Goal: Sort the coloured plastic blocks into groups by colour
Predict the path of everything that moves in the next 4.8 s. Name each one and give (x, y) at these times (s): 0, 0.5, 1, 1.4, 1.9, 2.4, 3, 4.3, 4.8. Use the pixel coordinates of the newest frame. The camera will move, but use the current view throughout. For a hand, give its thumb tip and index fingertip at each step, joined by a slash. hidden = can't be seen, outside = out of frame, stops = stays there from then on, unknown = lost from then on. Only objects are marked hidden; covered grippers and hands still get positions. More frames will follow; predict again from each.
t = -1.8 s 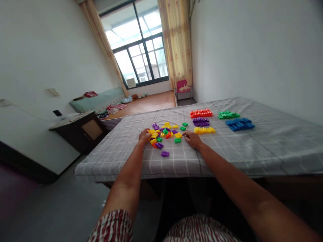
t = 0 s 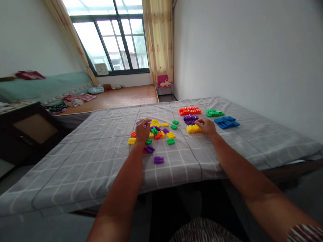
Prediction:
yellow plastic block: (198, 125) (212, 121) (207, 118) (201, 135) stops
yellow plastic block: hidden hidden hidden hidden hidden (143, 137) (147, 132) (190, 136) (192, 136)
left hand: (148, 124)/(152, 121) (146, 124)/(150, 121) (145, 124)/(149, 122) (147, 124)/(151, 123) (146, 124)/(150, 122) (138, 123)/(141, 120) (151, 137)/(148, 130) (192, 139)/(191, 134) (157, 125)/(155, 122)
right hand: (196, 122)/(196, 122) (208, 117)/(205, 120) (202, 121)/(204, 116) (199, 138)/(197, 132) (205, 131)/(204, 127) (197, 127)/(195, 125) (204, 127)/(200, 125) (201, 132)/(203, 133) (205, 126)/(205, 130)

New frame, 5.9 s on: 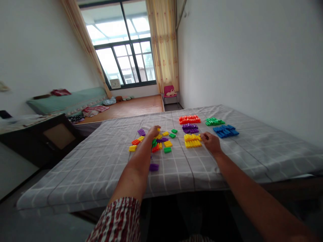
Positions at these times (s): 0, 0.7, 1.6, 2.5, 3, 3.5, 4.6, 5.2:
yellow plastic block: (158, 130) (197, 133) (195, 135) (200, 137) hidden hidden hidden hidden
yellow plastic blocks: hidden hidden hidden (164, 133) (186, 133) (203, 129) (204, 142) (204, 143)
yellow plastic block: hidden hidden hidden hidden (183, 133) (185, 135) (187, 143) (188, 146)
left hand: (159, 132)/(160, 128) (197, 134)/(198, 126) (172, 136)/(176, 134) (161, 134)/(164, 129) (185, 136)/(187, 126) (184, 137)/(185, 133) (189, 146)/(189, 143) (155, 133)/(156, 132)
right hand: (201, 135)/(201, 138) (200, 133)/(199, 131) (197, 134)/(198, 134) (204, 130)/(203, 131) (194, 133)/(192, 131) (208, 127)/(202, 127) (207, 133)/(207, 137) (208, 132)/(207, 134)

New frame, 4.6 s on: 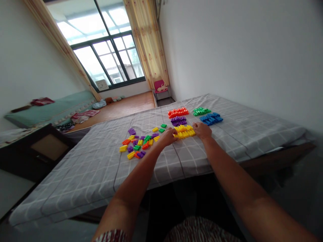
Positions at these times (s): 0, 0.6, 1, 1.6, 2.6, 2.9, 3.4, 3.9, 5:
purple plastic block: hidden (145, 166) (143, 164) (145, 146) hidden hidden hidden hidden hidden
yellow plastic block: hidden (157, 141) (157, 141) (157, 141) (159, 137) (182, 126) (188, 131) (191, 129) hidden
yellow plastic block: hidden hidden (152, 144) (152, 144) (152, 144) (152, 144) (152, 144) (153, 144) (193, 128)
left hand: (177, 139)/(178, 135) (143, 131)/(144, 130) (144, 170)/(148, 164) (133, 141)/(131, 139) (160, 137)/(160, 134) (181, 127)/(178, 126) (149, 125)/(150, 123) (151, 146)/(154, 142) (163, 131)/(163, 127)
right hand: (194, 123)/(195, 128) (194, 122)/(195, 124) (194, 123)/(193, 124) (192, 124)/(191, 125) (193, 120)/(191, 121) (184, 124)/(184, 124) (187, 129)/(188, 129) (192, 122)/(192, 123) (193, 126)/(192, 127)

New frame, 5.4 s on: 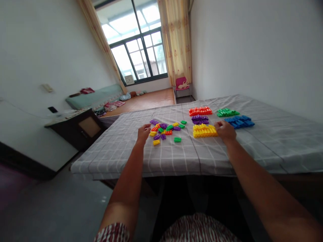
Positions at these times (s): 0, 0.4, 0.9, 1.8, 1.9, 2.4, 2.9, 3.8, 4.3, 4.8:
yellow plastic block: (153, 134) (152, 134) (177, 126) (215, 128) (214, 128) (214, 131) hidden hidden hidden hidden
orange plastic block: (156, 127) (156, 127) (156, 127) (156, 127) (156, 127) (156, 127) (157, 127) (149, 129) (152, 129) (151, 125)
left hand: (151, 128)/(151, 125) (152, 137)/(154, 132) (175, 131)/(177, 125) (169, 133)/(172, 129) (166, 132)/(169, 128) (154, 129)/(157, 126) (158, 130)/(161, 125) (145, 128)/(145, 127) (153, 130)/(152, 128) (152, 127)/(152, 124)
right hand: (215, 123)/(216, 125) (220, 121)/(218, 121) (192, 125)/(191, 124) (211, 124)/(215, 125) (211, 123)/(215, 125) (216, 121)/(217, 123) (220, 122)/(219, 123) (218, 123)/(217, 125) (216, 124)/(214, 125) (215, 121)/(212, 119)

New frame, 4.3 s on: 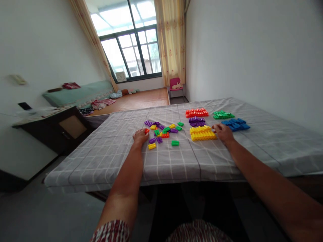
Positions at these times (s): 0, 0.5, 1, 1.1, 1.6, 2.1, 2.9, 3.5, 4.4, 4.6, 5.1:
orange plastic block: (147, 131) (147, 127) (183, 116) (185, 114) (188, 111) (188, 114) (188, 114) (188, 114) (188, 114) (188, 114) hidden
orange plastic block: (165, 135) (165, 135) (165, 135) (165, 135) (165, 135) (165, 135) (165, 135) (167, 129) (160, 118) (172, 115) (194, 109)
left hand: (148, 133)/(147, 130) (147, 129)/(147, 125) (182, 118)/(183, 115) (184, 117)/(184, 114) (188, 113)/(188, 109) (178, 112)/(178, 110) (165, 135)/(166, 134) (167, 129)/(167, 129) (163, 118)/(162, 116) (172, 111)/(173, 112) (194, 110)/(196, 108)
right hand: (214, 127)/(212, 128) (213, 124)/(209, 122) (213, 125)/(210, 125) (214, 125)/(210, 125) (211, 125)/(209, 126) stops

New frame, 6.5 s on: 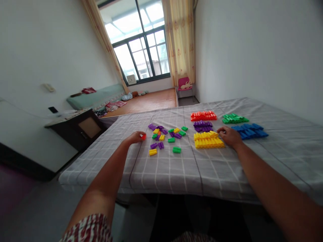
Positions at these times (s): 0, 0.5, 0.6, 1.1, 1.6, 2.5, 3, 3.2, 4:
orange plastic block: (143, 136) (189, 116) (196, 113) (204, 113) (197, 115) (197, 115) (197, 115) (197, 115) hidden
orange plastic block: (159, 134) (159, 134) (159, 134) (159, 134) (159, 134) (160, 132) (176, 121) (183, 118) (209, 111)
left hand: (144, 140)/(146, 136) (190, 119)/(191, 116) (196, 116)/(198, 113) (207, 116)/(206, 112) (168, 122)/(170, 122) (162, 134)/(162, 131) (179, 121)/(179, 118) (185, 120)/(184, 116) (208, 113)/(210, 107)

